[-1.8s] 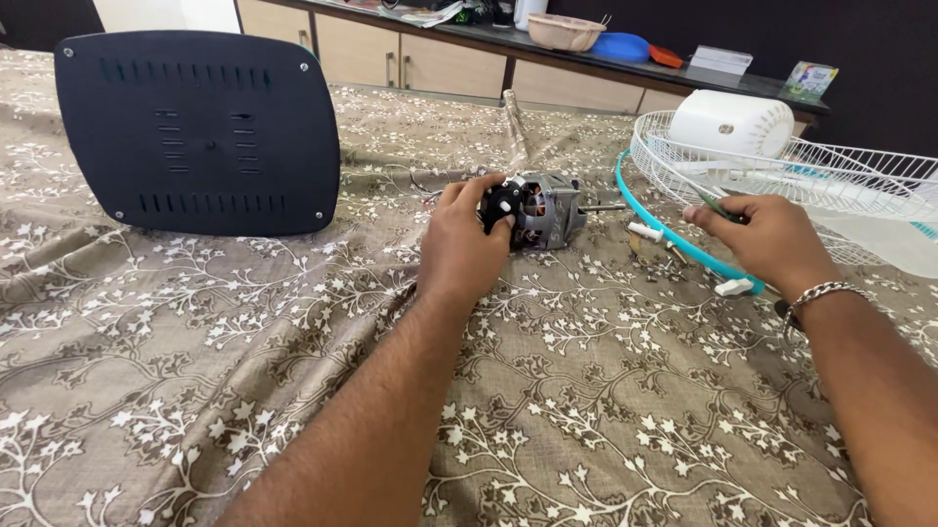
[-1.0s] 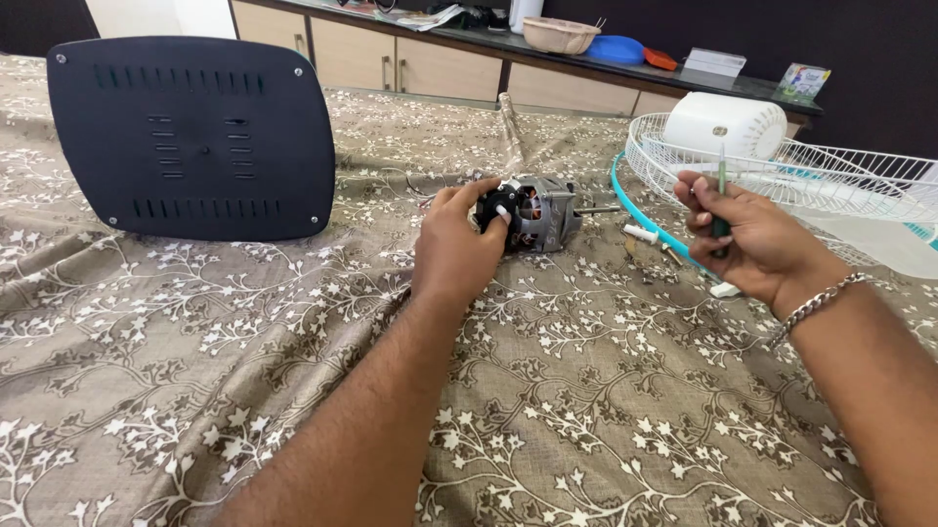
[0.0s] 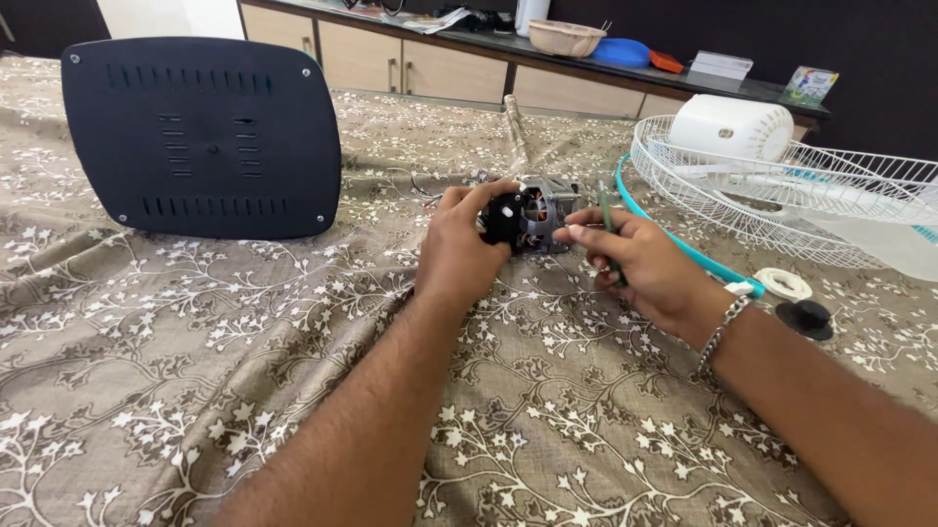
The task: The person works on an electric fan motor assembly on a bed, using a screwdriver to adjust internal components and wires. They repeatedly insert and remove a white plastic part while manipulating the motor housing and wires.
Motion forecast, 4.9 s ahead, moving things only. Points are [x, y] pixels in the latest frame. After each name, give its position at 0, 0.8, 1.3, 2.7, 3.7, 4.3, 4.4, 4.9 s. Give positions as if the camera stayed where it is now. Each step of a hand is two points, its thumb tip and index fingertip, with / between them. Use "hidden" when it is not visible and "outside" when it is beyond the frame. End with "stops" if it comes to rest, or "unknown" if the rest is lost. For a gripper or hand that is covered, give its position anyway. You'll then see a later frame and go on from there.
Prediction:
green screwdriver: [610, 234] [538, 229] [536, 231] [596, 227] [558, 233] [562, 246] stops
left hand: [507, 255]/[514, 188] [499, 258]/[524, 184] [503, 252]/[522, 185] [525, 267]/[528, 196] [514, 248]/[516, 190] [509, 258]/[517, 190] [510, 260]/[516, 188] [502, 260]/[514, 189]
right hand: [581, 230]/[572, 227] [516, 248]/[509, 243] [516, 244]/[508, 239] [576, 234]/[595, 219] [554, 247]/[556, 236] [549, 256]/[558, 245] [551, 259]/[562, 246] [544, 261]/[553, 242]

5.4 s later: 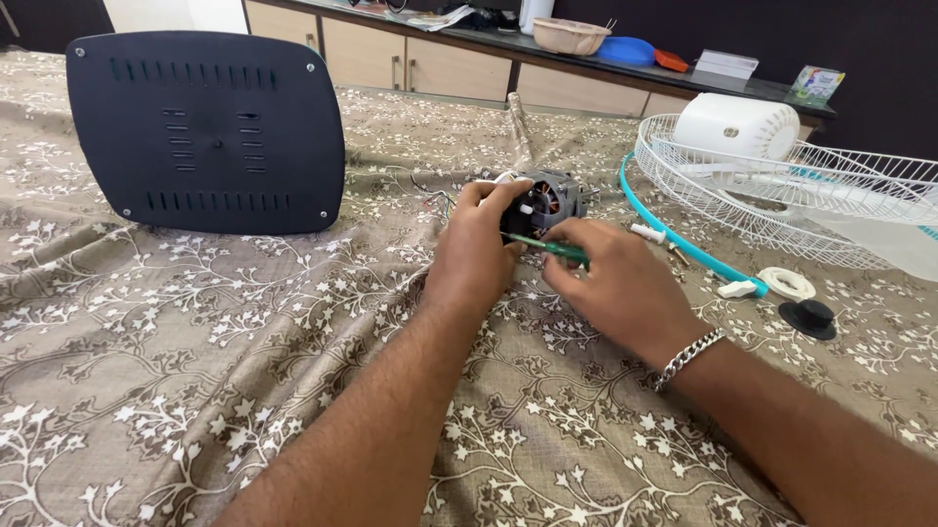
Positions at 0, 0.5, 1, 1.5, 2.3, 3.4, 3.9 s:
right hand: [543, 259]/[550, 241] [557, 273]/[557, 247] [554, 275]/[554, 249] [550, 274]/[550, 251] [547, 267]/[569, 253] [557, 255]/[581, 260] [553, 269]/[569, 261]

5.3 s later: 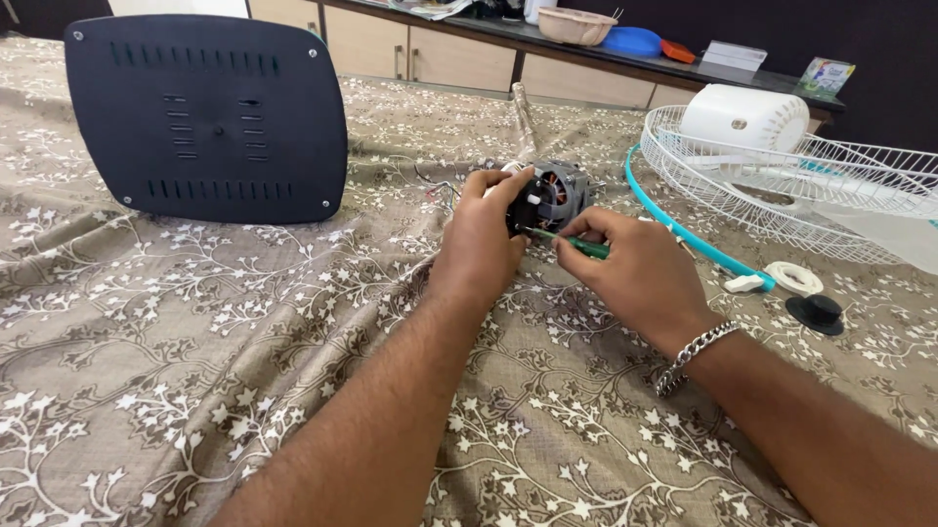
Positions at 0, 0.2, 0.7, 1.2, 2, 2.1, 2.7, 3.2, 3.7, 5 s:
green screwdriver: [572, 242] [572, 245] [574, 248] [570, 247] [550, 245] [550, 245] [545, 246] [574, 216] [711, 180] [619, 256]
left hand: [526, 252]/[529, 171] [526, 249]/[530, 169] [522, 248]/[528, 171] [530, 246]/[531, 172] [523, 242]/[536, 177] [523, 244]/[535, 179] [523, 247]/[535, 179] [515, 242]/[520, 177] [531, 224]/[505, 173] [481, 194]/[488, 180]
right hand: [561, 248]/[566, 239] [559, 251]/[567, 243] [558, 252]/[563, 245] [560, 256]/[562, 241] [555, 249]/[561, 267] [555, 249]/[564, 273] [558, 246]/[547, 278] [582, 221]/[580, 251] [706, 175]/[694, 180] [609, 222]/[615, 213]

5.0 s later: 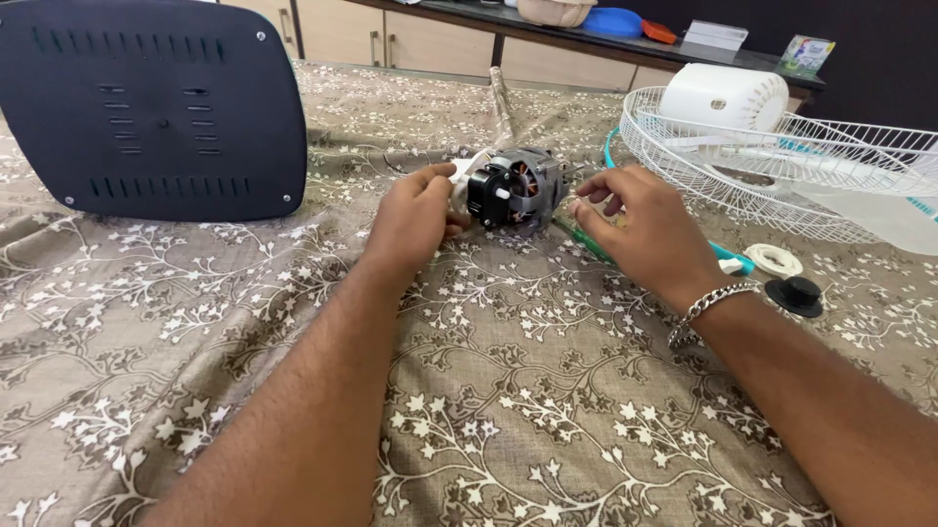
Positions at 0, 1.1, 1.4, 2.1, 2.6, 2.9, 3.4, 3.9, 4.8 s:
fan motor assembly with white bracket: [520, 186] [523, 188] [527, 188] [531, 194] [533, 192] [526, 195] [524, 204] [534, 196] [491, 171]
left hand: [444, 185]/[452, 170] [457, 225]/[424, 176] [468, 223]/[427, 168] [498, 204]/[463, 164] [443, 239]/[394, 155] [490, 221]/[424, 119] [478, 196]/[518, 138] [505, 214]/[525, 160] [460, 194]/[475, 135]
right hand: [574, 210]/[581, 200] [512, 251]/[537, 193] [528, 228]/[562, 188] [576, 209]/[566, 176] [567, 206]/[581, 174] [572, 195]/[578, 165] [572, 196]/[578, 165] [599, 174]/[590, 178] [615, 230]/[623, 223]

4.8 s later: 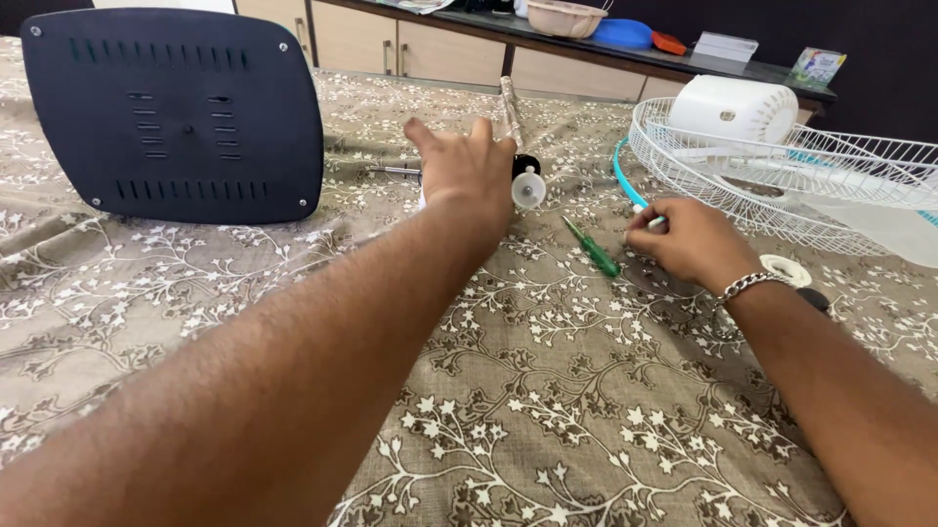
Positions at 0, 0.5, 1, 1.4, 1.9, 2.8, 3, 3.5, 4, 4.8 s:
fan motor assembly with white bracket: [506, 179] [503, 179] [469, 177] [469, 177] [469, 177] [483, 184] [497, 189] [499, 201] [490, 201] [488, 188]
flat brass link arm: [633, 234] [559, 160] [547, 167] [555, 204] [547, 219] [522, 244] [527, 232] [510, 241] [519, 236] [513, 226]
left hand: [473, 201]/[490, 143] [493, 216]/[500, 141] [542, 168]/[537, 156] [542, 212]/[542, 204] [547, 211]/[530, 201] [481, 194]/[447, 175] [489, 172]/[459, 196] [481, 153]/[478, 185] [480, 251]/[452, 173] [451, 218]/[418, 165]
right hand: [627, 240]/[635, 233] [598, 193]/[596, 190] [571, 216]/[573, 226] [582, 203]/[570, 207] [576, 216]/[571, 215] [554, 241]/[559, 233] [556, 225]/[558, 227] [551, 231]/[544, 231] [557, 211]/[556, 206] [549, 217]/[549, 219]

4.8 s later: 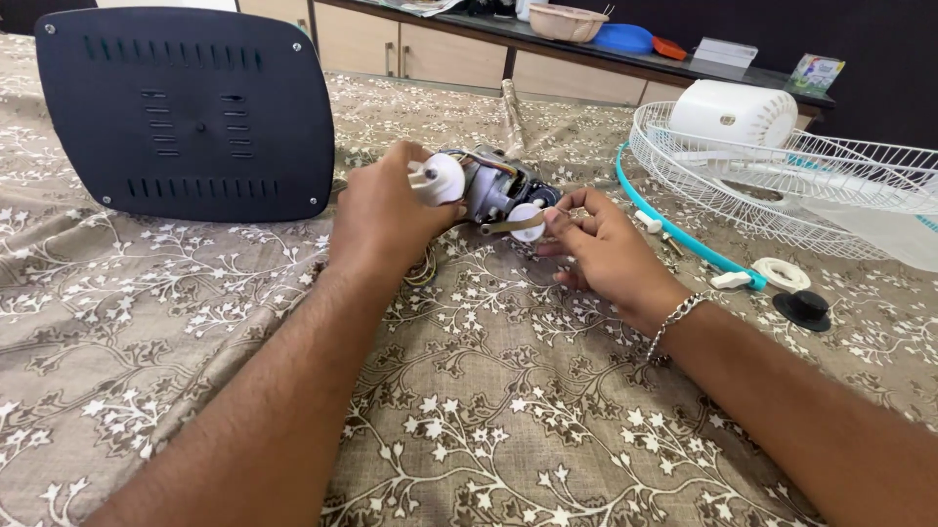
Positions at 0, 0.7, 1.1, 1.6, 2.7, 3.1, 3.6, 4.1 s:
fan motor assembly with white bracket: [492, 186] [510, 173] [502, 178] [505, 175] [516, 168] [508, 171] [507, 177] [502, 180]
flat brass link arm: [516, 224] [538, 207] [539, 210] [539, 214] [549, 222] [552, 226] [536, 219] [533, 212]
left hand: [454, 216]/[422, 162] [471, 141]/[455, 116] [452, 164]/[453, 142] [453, 156]/[453, 191] [531, 222]/[477, 121] [527, 233]/[482, 135] [515, 222]/[481, 151] [534, 239]/[491, 169]
right hand: [552, 215]/[553, 218] [570, 185]/[563, 189] [566, 186]/[565, 188] [561, 186]/[563, 182] [569, 195]/[568, 198] [580, 193]/[580, 190] [574, 200]/[571, 195] [578, 193]/[572, 193]

